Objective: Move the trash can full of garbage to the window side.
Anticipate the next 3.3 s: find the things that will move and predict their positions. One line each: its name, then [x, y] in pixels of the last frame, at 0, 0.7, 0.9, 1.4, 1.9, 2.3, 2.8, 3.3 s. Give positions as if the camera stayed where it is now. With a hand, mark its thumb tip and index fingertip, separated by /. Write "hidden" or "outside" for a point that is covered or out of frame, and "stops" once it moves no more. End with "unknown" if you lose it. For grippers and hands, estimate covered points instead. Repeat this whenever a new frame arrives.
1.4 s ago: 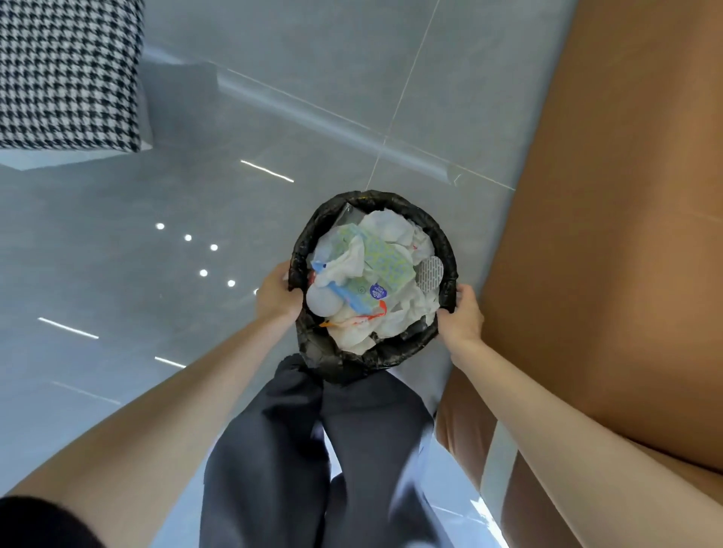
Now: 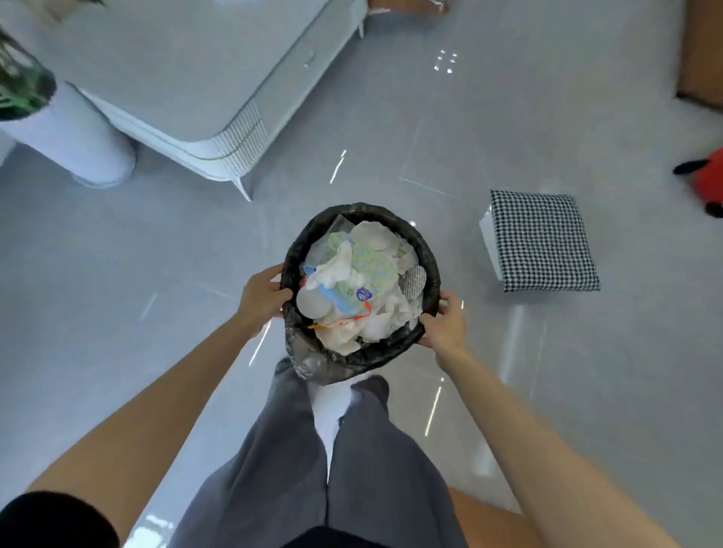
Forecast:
black-lined trash can full of paper waste: [360, 289] outside outside outside outside outside outside outside
left hand: [290, 296]/[295, 266] outside outside outside outside outside outside outside
right hand: [422, 316]/[431, 297] outside outside outside outside outside outside outside

